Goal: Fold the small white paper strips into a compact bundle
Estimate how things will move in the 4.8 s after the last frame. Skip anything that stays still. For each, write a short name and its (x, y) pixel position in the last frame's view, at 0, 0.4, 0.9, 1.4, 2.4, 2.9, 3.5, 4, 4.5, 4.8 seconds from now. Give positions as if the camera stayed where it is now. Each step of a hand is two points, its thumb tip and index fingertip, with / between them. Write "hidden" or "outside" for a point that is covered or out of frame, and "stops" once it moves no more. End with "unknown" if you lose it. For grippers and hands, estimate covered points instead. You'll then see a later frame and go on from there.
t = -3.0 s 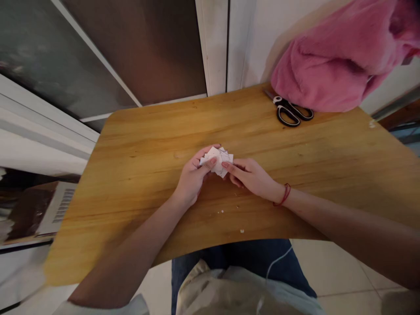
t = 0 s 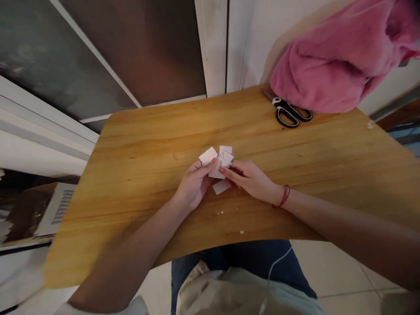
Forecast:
bunch of white paper strips: (217, 161) (219, 159) (218, 161) (222, 160) (216, 160) (220, 163) (219, 165) (207, 162) (219, 169) (222, 168)
left hand: (217, 157)/(222, 154) (219, 159)/(222, 162) (210, 157)/(217, 152) (212, 160)/(221, 150) (201, 151)/(206, 148) (213, 165)/(216, 154) (222, 161)/(222, 153) (205, 151)/(206, 157) (221, 158)/(222, 161) (228, 167)/(222, 164)
right hand: (218, 169)/(229, 183) (221, 164)/(235, 181) (220, 164)/(233, 178) (223, 160)/(236, 176) (223, 164)/(236, 180) (222, 162)/(235, 178) (219, 166)/(237, 181) (223, 161)/(233, 176) (223, 156)/(237, 172) (222, 161)/(228, 162)

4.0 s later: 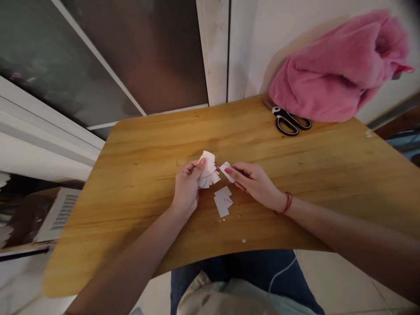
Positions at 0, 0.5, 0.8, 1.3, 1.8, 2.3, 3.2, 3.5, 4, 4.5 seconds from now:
bunch of white paper strips: (209, 170) (221, 176) (223, 175) (225, 173) (224, 172) (227, 170) (226, 165) (224, 177) (223, 179) (219, 178)
left hand: (208, 159)/(208, 165) (223, 166)/(224, 169) (229, 175)/(223, 172) (226, 172)/(220, 168) (224, 171)/(221, 169) (226, 170)/(225, 171) (215, 162)/(213, 164) (227, 170)/(220, 173) (225, 171)/(218, 173) (211, 166)/(213, 170)
right hand: (225, 170)/(235, 184) (225, 164)/(238, 180) (224, 169)/(229, 170) (229, 160)/(238, 173) (225, 166)/(230, 169) (225, 165)/(234, 182) (236, 154)/(235, 170) (228, 174)/(231, 181) (227, 193)/(235, 193) (228, 193)/(221, 186)

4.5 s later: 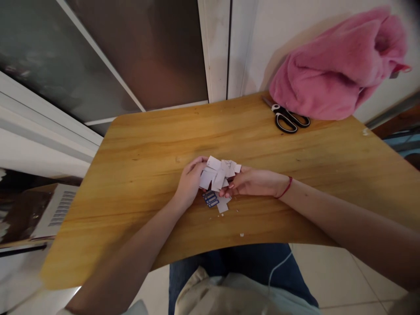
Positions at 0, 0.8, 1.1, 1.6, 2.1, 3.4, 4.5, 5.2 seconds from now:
bunch of white paper strips: (219, 173) (222, 169) (219, 169) (225, 181) (223, 179) (227, 173) (231, 171) (239, 161)
blue printed paper slip: (211, 199) (211, 199) (211, 199) (211, 199) (211, 199) (211, 199) (221, 167) hidden
left hand: (211, 161)/(213, 166) (213, 161)/(212, 158) (204, 152)/(204, 150) (222, 168)/(226, 165) (222, 171)/(226, 160) (217, 159)/(224, 156) (214, 166)/(220, 167) (213, 175)/(213, 165)
right hand: (228, 188)/(221, 181) (223, 165)/(217, 173) (221, 168)/(217, 181) (217, 183)/(211, 190) (222, 201)/(212, 196) (220, 169)/(220, 181) (222, 164)/(221, 176) (228, 156)/(228, 159)

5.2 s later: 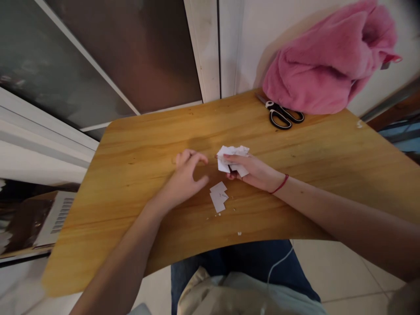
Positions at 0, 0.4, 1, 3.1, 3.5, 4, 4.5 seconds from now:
bunch of white paper strips: (233, 160) (235, 157) (227, 172) (231, 167) (226, 176) stops
small white paper slips: (219, 197) (220, 199) (214, 180) hidden hidden hidden hidden
left hand: (208, 175)/(208, 165) (219, 198)/(216, 192) (221, 177)/(215, 179) (223, 185)/(223, 186) (220, 176)/(223, 178) (227, 189)/(228, 184) (230, 193)/(225, 166)
right hand: (222, 156)/(222, 159) (224, 150)/(222, 156) (215, 168)/(216, 178) (240, 139)/(214, 155) (226, 159)/(213, 161) (227, 160)/(218, 161) (224, 163)/(214, 164)

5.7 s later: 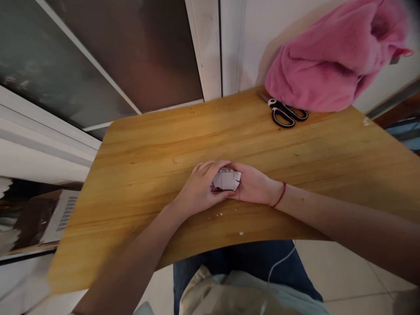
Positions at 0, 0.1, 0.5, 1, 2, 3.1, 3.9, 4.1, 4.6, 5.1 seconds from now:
bunch of white paper strips: (226, 179) (226, 179) (231, 183) (239, 189) (235, 181) (231, 182) (229, 186) (228, 186) (219, 176) (217, 168)
left hand: (232, 192)/(231, 164) (231, 190)/(230, 163) (231, 185)/(225, 157) (237, 197)/(248, 181) (235, 193)/(242, 191) (230, 181)/(229, 169) (225, 186)/(233, 179) (221, 186)/(230, 183) (219, 178)/(217, 170) (216, 162)/(216, 159)
right hand: (222, 165)/(210, 167) (222, 164)/(213, 167) (223, 161)/(217, 168) (224, 170)/(223, 171) (222, 171)/(225, 172) (224, 159)/(218, 167) (221, 159)/(225, 173) (222, 158)/(228, 175) (225, 154)/(217, 168) (219, 168)/(221, 165)

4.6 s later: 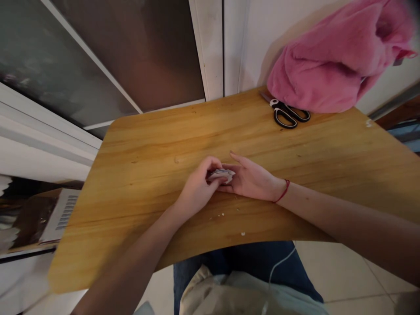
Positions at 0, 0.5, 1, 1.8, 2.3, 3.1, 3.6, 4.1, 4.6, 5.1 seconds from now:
bunch of white paper strips: (221, 176) (219, 167) (216, 170) (218, 171) (214, 173) (228, 166) (223, 164) (214, 166) (223, 164) (221, 165)
left hand: (221, 177)/(219, 170) (218, 162)/(218, 158) (217, 160)/(219, 164) (217, 161)/(211, 164) (208, 158)/(202, 171) (220, 168)/(223, 164) (225, 167)/(224, 164) (220, 162)/(217, 163) (222, 163)/(221, 164) (221, 163)/(216, 164)
right hand: (227, 154)/(219, 168) (222, 167)/(223, 165) (220, 171)/(223, 170) (221, 167)/(227, 178) (216, 174)/(220, 177) (231, 151)/(241, 164) (234, 148)/(244, 165) (230, 157)/(233, 173) (225, 161)/(235, 173) (237, 146)/(238, 168)

